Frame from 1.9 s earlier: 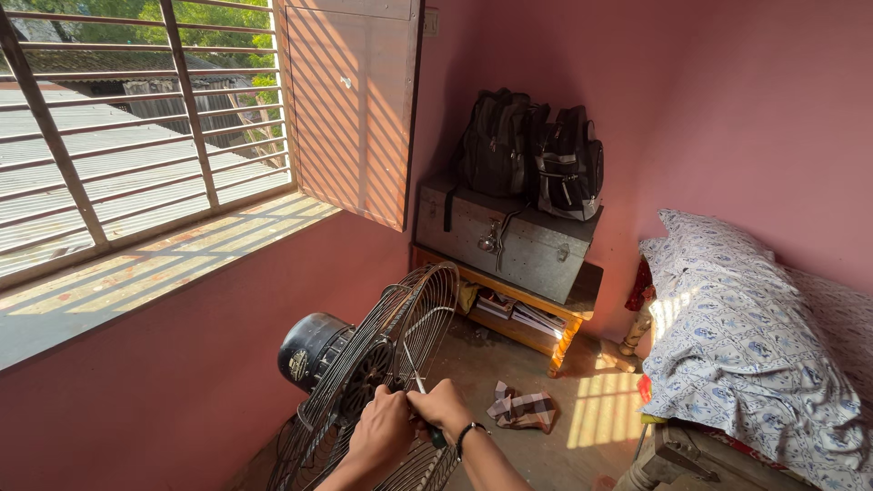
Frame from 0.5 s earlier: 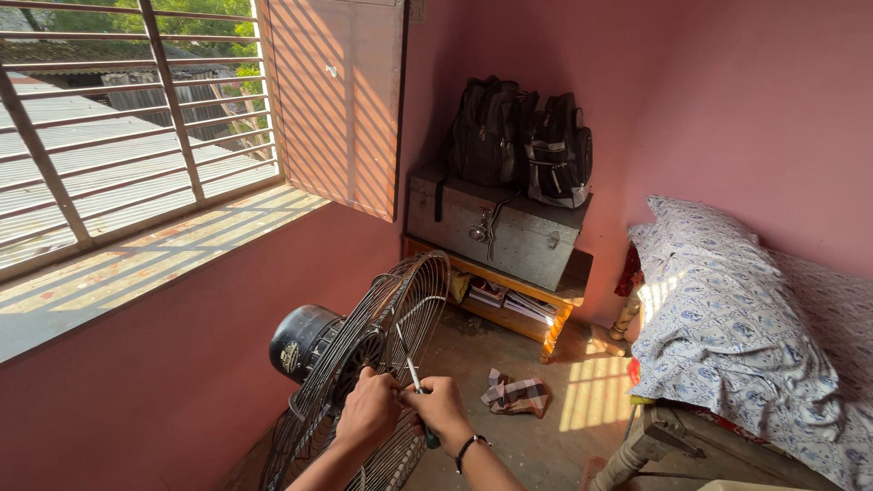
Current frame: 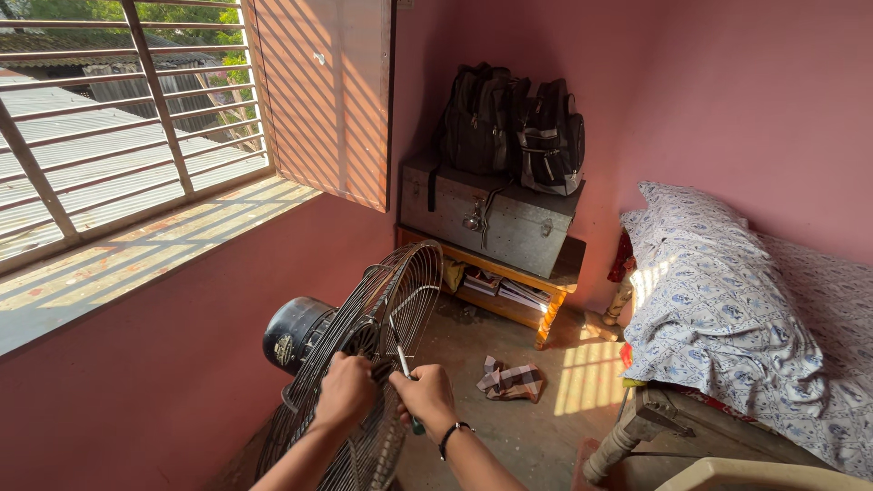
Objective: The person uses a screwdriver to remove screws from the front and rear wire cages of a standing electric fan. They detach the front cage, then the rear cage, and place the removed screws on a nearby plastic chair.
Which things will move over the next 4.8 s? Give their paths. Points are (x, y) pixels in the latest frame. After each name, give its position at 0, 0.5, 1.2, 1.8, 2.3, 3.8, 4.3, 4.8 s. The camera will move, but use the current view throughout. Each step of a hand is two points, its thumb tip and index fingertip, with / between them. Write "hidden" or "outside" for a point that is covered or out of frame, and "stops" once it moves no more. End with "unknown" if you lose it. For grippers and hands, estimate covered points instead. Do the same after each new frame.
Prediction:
long screwdriver with green handle: (404, 364) (416, 361) (454, 328) (589, 365) outside outside outside outside
front wire fan cage: (366, 386) (368, 383) (365, 389) (326, 438) stops
left hand: (369, 380)/(375, 372) (375, 393)/(373, 393) (416, 377)/(413, 330) (553, 413)/(566, 356) outside/(758, 483) outside outside outside
right hand: (394, 376)/(402, 397) (407, 371)/(411, 388) (443, 352)/(455, 363) (577, 398)/(592, 398) outside outside outside outside

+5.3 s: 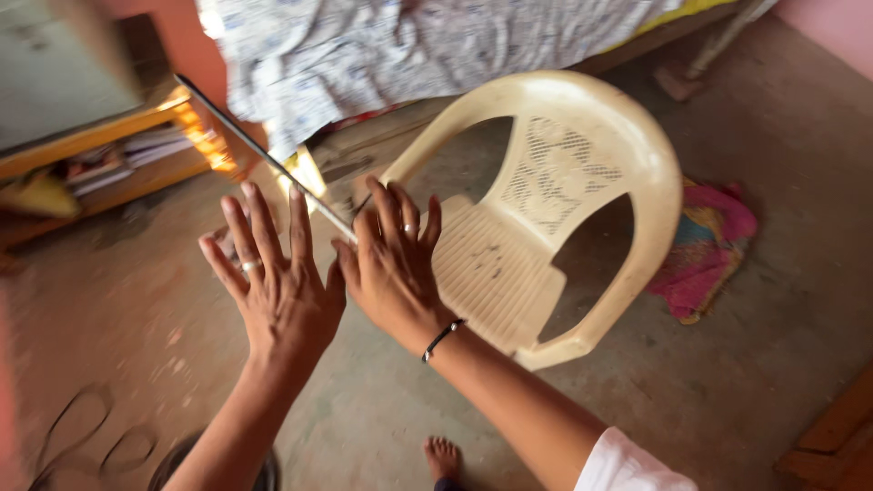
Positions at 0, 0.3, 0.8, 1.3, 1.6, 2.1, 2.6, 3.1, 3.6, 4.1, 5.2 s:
long screwdriver with green handle: (307, 194) (118, 297) outside outside outside outside outside outside outside outside outside
left hand: (339, 253)/(294, 192) (203, 370)/(80, 307) outside outside outside outside outside outside outside outside outside
right hand: (338, 245)/(361, 224) (189, 337)/(216, 320) outside outside outside outside outside outside outside outside outside

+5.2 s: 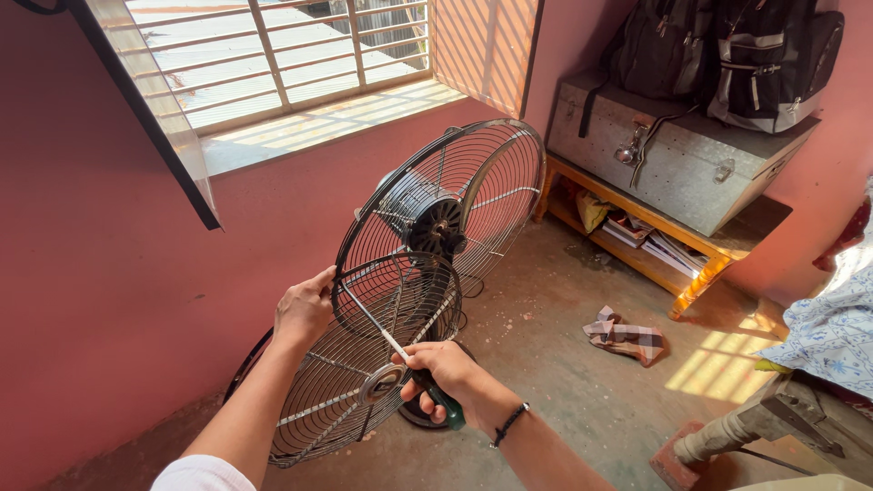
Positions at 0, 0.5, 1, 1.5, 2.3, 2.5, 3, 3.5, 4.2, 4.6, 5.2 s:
long screwdriver with green handle: (397, 346) (398, 348) (393, 352) (404, 353) (405, 361) (407, 361) (404, 367) (407, 372) (417, 368) (414, 365) (413, 361)
front wire fan cage: (352, 357) (349, 363) (347, 366) (352, 369) (372, 364) (369, 361) (369, 358) (368, 362) (377, 361) (376, 361) (369, 357)
left hand: (327, 288)/(334, 271) (325, 287)/(332, 274) (320, 291)/(333, 274) (335, 291)/(331, 288) (339, 297)/(343, 285) (339, 299)/(343, 287) (342, 298)/(347, 289) (342, 301)/(348, 293) (341, 301)/(344, 292) (344, 300)/(342, 292) (343, 284)/(345, 294)
right hand: (414, 359)/(397, 361) (415, 360)/(398, 364) (413, 372)/(396, 367) (424, 376)/(432, 382) (426, 408)/(441, 396) (436, 399)/(430, 414) (425, 408)/(415, 401) (437, 403)/(431, 428) (452, 398)/(444, 403) (436, 407)/(444, 400) (436, 402)/(437, 396)

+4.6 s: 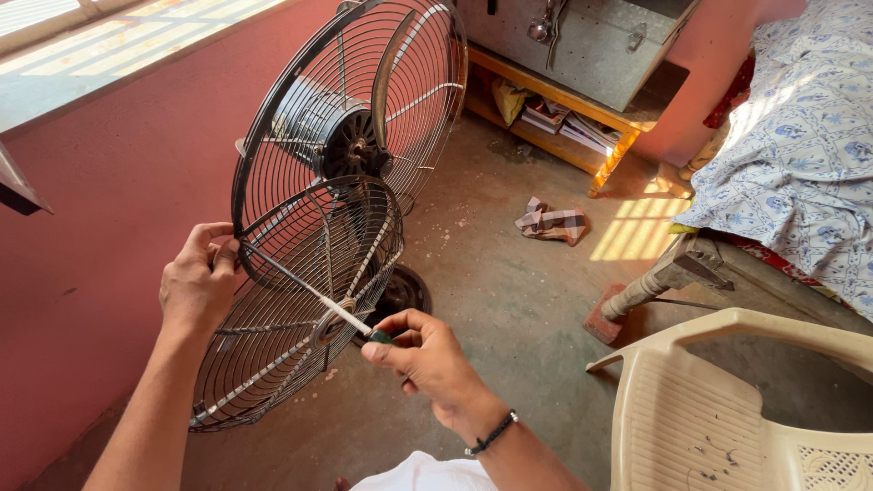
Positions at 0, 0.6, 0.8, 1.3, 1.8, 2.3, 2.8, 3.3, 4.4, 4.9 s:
left hand: (233, 245)/(230, 236) (228, 225)/(237, 236) (231, 225)/(236, 236) (231, 222)/(235, 232) (232, 223)/(235, 234) (228, 222)/(236, 234) (227, 221)/(236, 232) (229, 218)/(241, 230) (240, 215)/(248, 230) (242, 217)/(247, 232)
right hand: (367, 347)/(376, 336) (364, 344)/(366, 335) (362, 345)/(365, 334) (361, 343)/(365, 330) (361, 341)/(364, 333) (362, 336)/(358, 337) (366, 333)/(361, 335) (368, 329)/(361, 332) (381, 335)/(372, 346) (379, 333)/(378, 358)

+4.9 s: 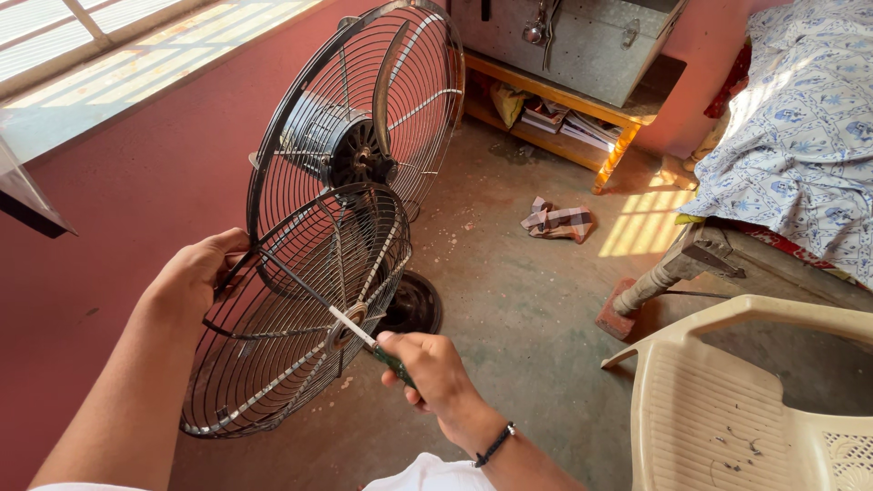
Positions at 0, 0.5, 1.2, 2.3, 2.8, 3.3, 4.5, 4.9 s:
right hand: (387, 341)/(387, 365) (370, 356)/(384, 345) (358, 348)/(373, 351) (389, 333)/(375, 334) (374, 355)/(370, 327) (378, 335)/(369, 336) (379, 340)/(386, 321) (382, 341)/(389, 323)

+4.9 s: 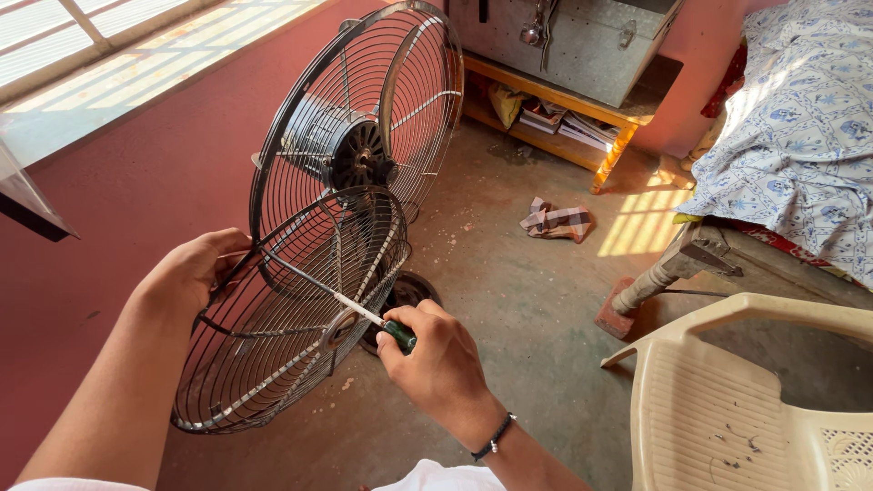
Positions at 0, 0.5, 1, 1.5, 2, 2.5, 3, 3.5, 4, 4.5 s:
long screwdriver with green handle: (341, 297) (342, 297) (342, 296) (342, 296) (344, 295) (344, 293) (348, 295) (345, 294) (357, 232) (262, 202)
right hand: (382, 337)/(389, 320) (384, 334)/(390, 317) (383, 335)/(391, 317) (385, 333)/(392, 319) (386, 333)/(393, 319) (388, 332)/(394, 319) (390, 332)/(398, 319) (389, 331)/(396, 318) (388, 304)/(394, 300) (281, 250)/(282, 240)

